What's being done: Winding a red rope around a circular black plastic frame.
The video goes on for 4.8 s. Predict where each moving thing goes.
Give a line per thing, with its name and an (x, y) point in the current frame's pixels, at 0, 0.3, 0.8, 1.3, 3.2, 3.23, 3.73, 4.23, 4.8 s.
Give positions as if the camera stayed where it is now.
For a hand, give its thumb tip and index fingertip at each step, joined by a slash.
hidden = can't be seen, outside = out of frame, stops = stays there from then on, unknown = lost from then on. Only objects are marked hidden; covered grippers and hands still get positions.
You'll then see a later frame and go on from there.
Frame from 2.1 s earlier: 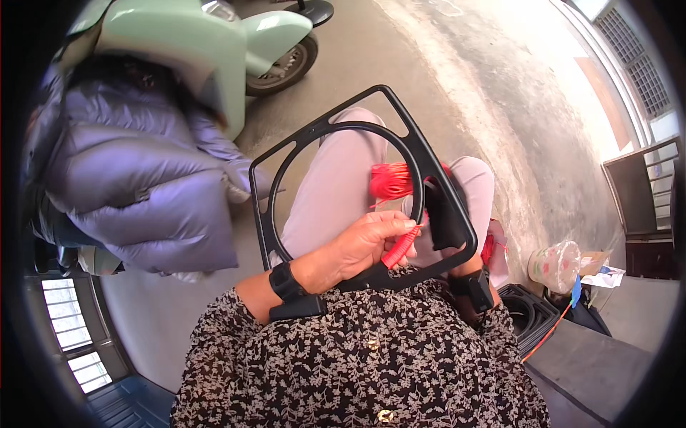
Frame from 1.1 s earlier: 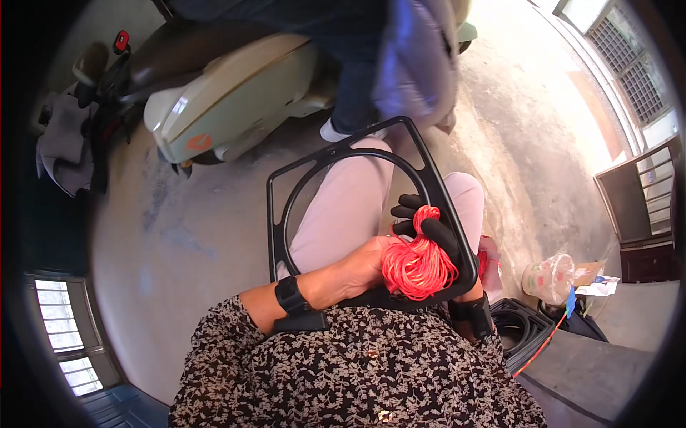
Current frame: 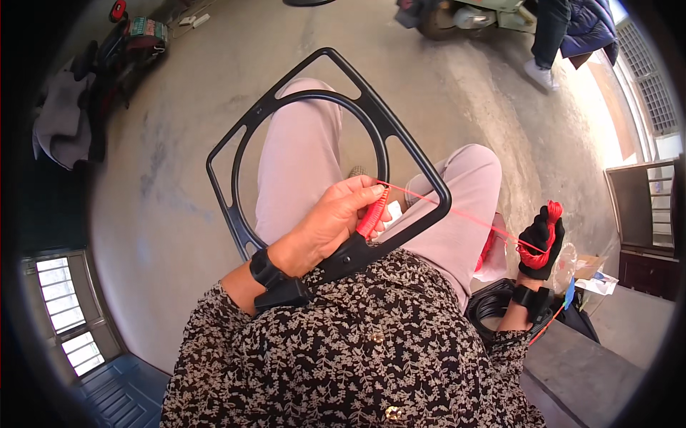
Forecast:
bundle of red rope: (541, 240) (524, 231) (438, 221) (459, 215) (422, 206) (421, 204) (515, 235) (476, 170) (432, 197)
left hand: (379, 183)/(388, 192) (377, 192)/(387, 200) (381, 202)/(394, 213) (382, 203)/(393, 218) (396, 202)/(399, 215) (396, 201)/(399, 214) (378, 184)/(384, 197) (386, 192)/(396, 201) (395, 206)/(400, 218)
right hand: (562, 220)/(553, 216) (541, 217)/(533, 212) (432, 203)/(411, 195) (481, 197)/(468, 191) (412, 171)/(390, 154) (405, 180)/(395, 158) (530, 201)/(513, 201) (486, 156)/(493, 145) (396, 171)/(374, 152)

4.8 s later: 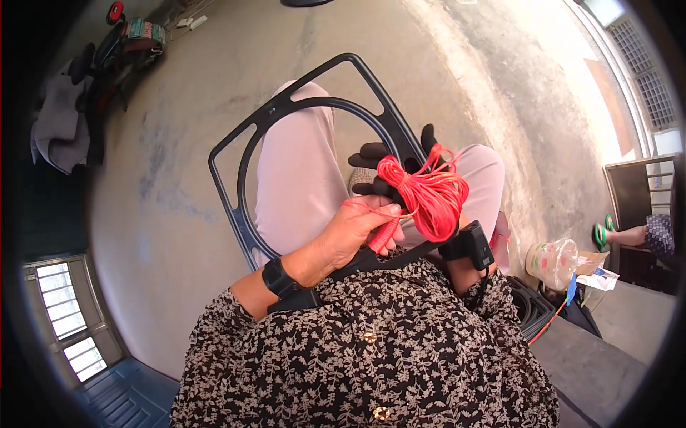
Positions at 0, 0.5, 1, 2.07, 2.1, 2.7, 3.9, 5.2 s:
black plastic frame with circular ring: (322, 173) (323, 176) (325, 180) (337, 186) (338, 186) (359, 191) stops
bundle of red rope: (431, 196) (415, 211) (407, 213) (519, 235) (519, 235) (383, 190) (439, 222) (500, 215)
left hand: (394, 205)/(399, 217) (391, 201)/(394, 213) (386, 205)/(392, 211) (393, 208)/(397, 215) (393, 208)/(397, 214) (410, 224)/(416, 228) (415, 225)/(417, 233) (411, 215)/(414, 222)
right hand: (395, 171)/(374, 152) (428, 194)/(414, 170) (416, 206)/(404, 186) (544, 213)/(527, 200) (543, 212)/(527, 200) (423, 174)/(417, 157) (447, 210)/(426, 204) (525, 199)/(509, 197)

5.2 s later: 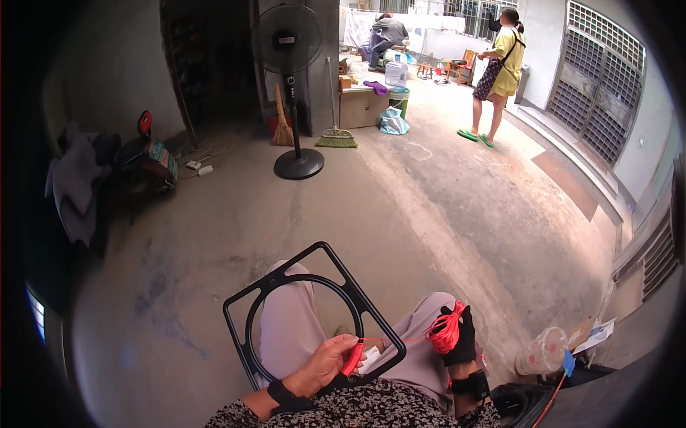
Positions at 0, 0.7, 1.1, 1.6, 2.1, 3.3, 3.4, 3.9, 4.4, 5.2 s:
black plastic frame with circular ring: (309, 323) (315, 324) (317, 324) (317, 327) (313, 322) (304, 319) (301, 319) stops
bundle of red rope: (446, 330) (406, 308) (364, 342) (390, 348) (462, 357) (375, 342) (385, 351) (432, 338) (475, 334) (448, 335)
left hand: (353, 339)/(358, 345) (361, 346)/(368, 352) (362, 347)/(370, 349) (366, 347)/(371, 354) (355, 338)/(360, 345) (353, 336)/(360, 344) (350, 336)/(357, 344) (341, 331)/(347, 338) stops
right hand: (466, 309)/(450, 312) (410, 307)/(416, 297) (372, 316)/(349, 315) (387, 349)/(379, 339) (472, 328)/(461, 323) (370, 337)/(367, 331) (373, 340)/(370, 339) (447, 313)/(429, 311) (472, 318)/(465, 319) (435, 330)/(445, 331)

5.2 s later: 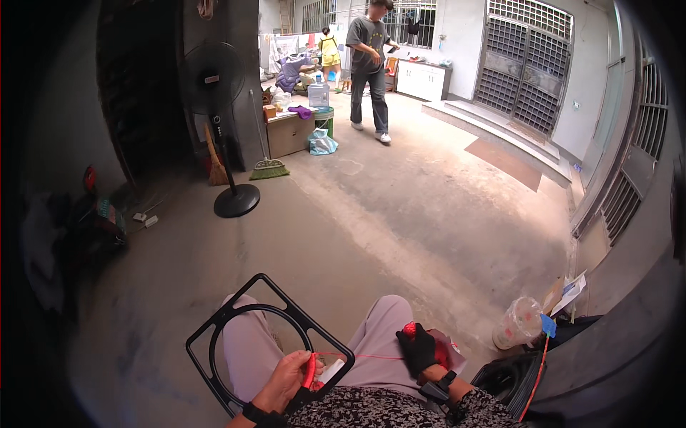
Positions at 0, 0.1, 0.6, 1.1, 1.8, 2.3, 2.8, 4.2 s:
black plastic frame with circular ring: (265, 351) (264, 350) (266, 350) (278, 348) (271, 351) stops
bundle of red rope: (414, 334) (413, 333) (387, 322) (318, 354) (329, 362) (374, 354) (437, 332) (364, 371)
left hand: (305, 351)/(313, 358) (305, 352)/(313, 357) (303, 356)/(313, 363) (318, 361)/(328, 366) (311, 359)/(317, 366) (302, 355)/(312, 362) (302, 354)/(309, 359) (312, 357)/(318, 362)
right hand: (399, 333)/(410, 331) (400, 333)/(410, 332) (377, 327)/(384, 317) (317, 333)/(309, 336) (322, 358)/(315, 346) (368, 335)/(358, 341) (436, 308)/(428, 311) (349, 357)/(345, 364)

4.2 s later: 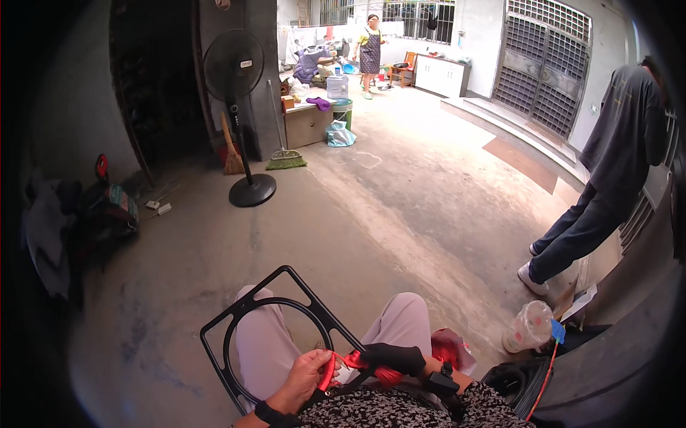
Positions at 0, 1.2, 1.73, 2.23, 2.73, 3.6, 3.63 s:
bundle of red rope: (377, 368) (344, 345) (345, 370) (346, 357) (462, 316) (426, 342) (426, 341)
left hand: (325, 351)/(331, 357) (327, 353)/(337, 359) (320, 353)/(325, 355) (321, 349)/(333, 354) (328, 352)/(334, 359) (335, 349)/(349, 359) (334, 347)/(349, 356)
right hand: (363, 353)/(359, 360) (328, 332)/(310, 330) (339, 354)/(337, 349) (350, 334)/(334, 343) (460, 295)/(445, 299) (422, 321)/(415, 324) (421, 321)/(415, 324)

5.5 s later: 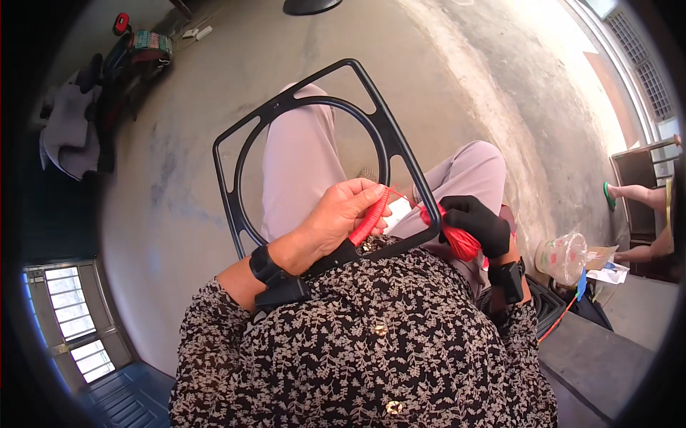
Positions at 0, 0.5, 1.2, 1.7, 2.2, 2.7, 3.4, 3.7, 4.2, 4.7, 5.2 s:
black plastic frame with circular ring: (318, 171) (316, 166) (328, 170) (310, 172) (309, 168) (325, 169) (311, 172) (309, 170) stops
bundle of red rope: (454, 235) (515, 173) (386, 196) (424, 232) (520, 217) (356, 153) (405, 213) (416, 213) (400, 218) (527, 206) (497, 194)
left hand: (376, 182)/(383, 195) (374, 181)/(380, 192) (390, 199)/(398, 205) (375, 182)/(379, 194) (363, 169)/(370, 182) (385, 194)/(393, 202) (375, 183)/(380, 193) (371, 180)/(378, 192) (373, 180)/(381, 193) (368, 176)/(375, 188) (373, 179)/(378, 187)
right hand: (443, 212)/(427, 211) (499, 166)/(505, 168) (405, 136)/(369, 138) (426, 208)/(412, 203) (532, 180)/(515, 183) (400, 138)/(390, 129) (409, 212)/(398, 199) (436, 183)/(409, 187) (408, 220)/(391, 208) (544, 176)/(528, 167) (505, 160)/(505, 153)

